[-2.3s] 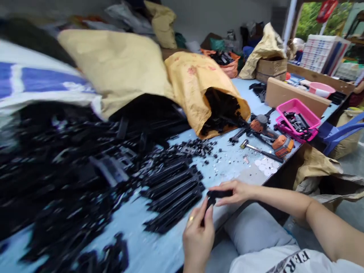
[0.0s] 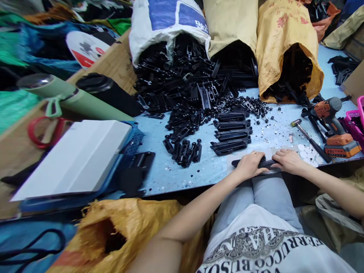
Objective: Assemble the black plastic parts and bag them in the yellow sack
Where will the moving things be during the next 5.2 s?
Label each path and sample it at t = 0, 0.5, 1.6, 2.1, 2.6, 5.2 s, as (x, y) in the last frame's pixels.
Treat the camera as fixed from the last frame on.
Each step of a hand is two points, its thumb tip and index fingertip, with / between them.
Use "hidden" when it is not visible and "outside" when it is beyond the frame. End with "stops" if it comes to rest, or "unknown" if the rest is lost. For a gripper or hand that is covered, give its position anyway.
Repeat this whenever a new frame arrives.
orange and grey cordless drill: (334, 125) (334, 125) (334, 125) (334, 125) (334, 125) (214, 91)
long black plastic channel: (248, 162) (252, 159) (251, 160) (255, 165) (271, 208) hidden
short black plastic link: hidden (245, 170) (247, 171) (255, 171) hidden hidden
black plastic arm: (273, 163) (280, 161) (279, 162) (273, 168) (285, 211) hidden
left hand: (269, 166)/(266, 154) (257, 132)/(258, 130) (242, 162)/(240, 155) (260, 164)/(253, 167) (251, 215)/(271, 189) (254, 130)/(242, 119)
right hand: (273, 163)/(275, 159) (271, 124)/(270, 124) (266, 160)/(266, 160) (273, 171)/(282, 165) (272, 180)/(260, 167) (221, 106)/(225, 103)

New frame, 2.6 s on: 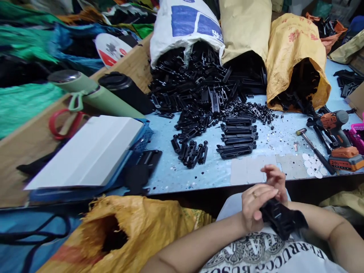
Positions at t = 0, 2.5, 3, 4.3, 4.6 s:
orange and grey cordless drill: (340, 137) (233, 98) (229, 109) (223, 154) (234, 145)
left hand: (261, 222)/(280, 197) (261, 136)/(250, 125) (262, 138)/(250, 127) (260, 153)/(252, 142) (256, 172)/(248, 149)
right hand: (280, 187)/(268, 173) (233, 112)/(237, 109) (230, 124)/(232, 121) (225, 172)/(226, 165) unknown

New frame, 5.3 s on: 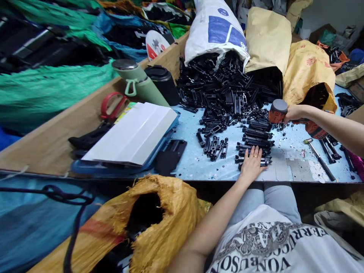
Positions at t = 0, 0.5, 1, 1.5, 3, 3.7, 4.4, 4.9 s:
orange and grey cordless drill: (278, 133) (288, 125) (288, 137) (291, 149) (341, 145) (340, 146) stops
left hand: (267, 166)/(261, 149) (267, 165)/(262, 149) (267, 164)/(261, 149) (268, 164)/(262, 148) (260, 164)/(259, 160) (261, 142)/(259, 139) (259, 152)/(258, 147) (260, 161)/(257, 161)

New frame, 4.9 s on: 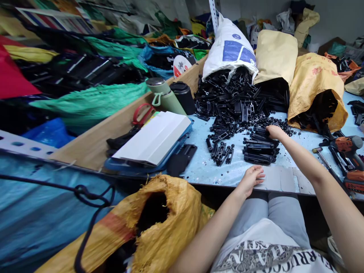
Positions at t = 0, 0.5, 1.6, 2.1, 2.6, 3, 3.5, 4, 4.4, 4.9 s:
bunch of assembled black plastic parts: (260, 146) (261, 147) (148, 209) (152, 246) hidden hidden hidden hidden hidden hidden
yellow woven sack: (145, 226) (145, 226) (145, 226) (145, 226) outside (168, 204) stops
left hand: (264, 167)/(262, 167) (259, 156)/(260, 161) (122, 216)/(126, 200) (140, 239)/(131, 243) (146, 217)/(141, 223) (230, 198)/(229, 195) (258, 116)/(254, 110) unknown

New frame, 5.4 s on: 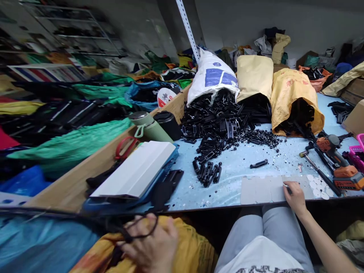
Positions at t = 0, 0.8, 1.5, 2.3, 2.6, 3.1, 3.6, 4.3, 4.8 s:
long black plastic channel: hidden (223, 124) (279, 174) (275, 170) (268, 170) (259, 179) (259, 179) (263, 183) (262, 185)
short black plastic link: (259, 164) (259, 164) (263, 160) (263, 173) (262, 169) (249, 180) (254, 187) stops
black plastic arm: hidden hidden hidden hidden hidden hidden hidden (293, 145) (286, 192)
left hand: (175, 225)/(153, 211) (241, 133)/(238, 129) (265, 162)/(266, 159) (267, 174)/(268, 165) (261, 169)/(264, 161) (251, 178)/(248, 170) (248, 195)/(245, 181) (262, 186)/(266, 180) (277, 194)/(276, 183)
right hand: (285, 187)/(283, 184) (272, 178)/(270, 177) (277, 180)/(275, 170) (271, 176)/(267, 164) (265, 174)/(265, 160) (265, 153)/(264, 146) (284, 126)/(289, 121) (293, 153)/(292, 146) (286, 196)/(291, 192)

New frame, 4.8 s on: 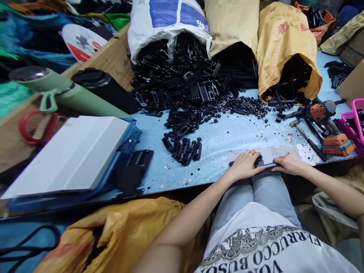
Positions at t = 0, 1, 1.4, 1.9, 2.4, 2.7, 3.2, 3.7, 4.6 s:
long black plastic channel: (246, 162) (248, 160) (248, 160) (249, 159) (248, 159) (250, 158) (248, 161) (247, 160) (252, 181)
short black plastic link: (236, 166) (236, 166) (236, 166) (236, 166) (241, 171) (243, 171) hidden hidden hidden
black plastic arm: (272, 165) (272, 160) (272, 160) (272, 160) (272, 161) (274, 160) (272, 160) (271, 158) (263, 175)
right hand: (272, 170)/(276, 164) (269, 139)/(269, 138) (266, 125)/(263, 123) (262, 147)/(266, 147) (262, 158)/(263, 158) (268, 167)/(263, 155) (268, 165)/(262, 155) (266, 166)/(261, 156) (253, 160)/(239, 150)

